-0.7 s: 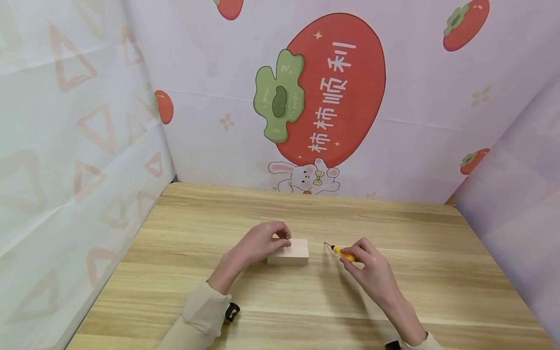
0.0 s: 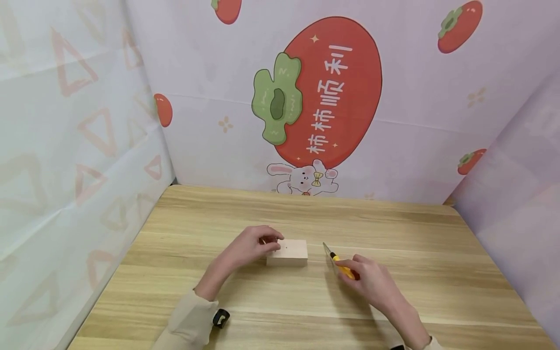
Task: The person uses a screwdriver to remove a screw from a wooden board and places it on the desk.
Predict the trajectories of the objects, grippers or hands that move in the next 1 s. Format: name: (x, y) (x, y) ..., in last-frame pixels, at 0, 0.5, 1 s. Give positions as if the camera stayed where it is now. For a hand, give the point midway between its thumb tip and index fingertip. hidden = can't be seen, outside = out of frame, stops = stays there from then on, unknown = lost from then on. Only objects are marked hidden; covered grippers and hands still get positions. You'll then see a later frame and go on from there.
small metal screw: (279, 244) (268, 246) (259, 258)
left hand: (282, 245) (271, 248) (260, 262)

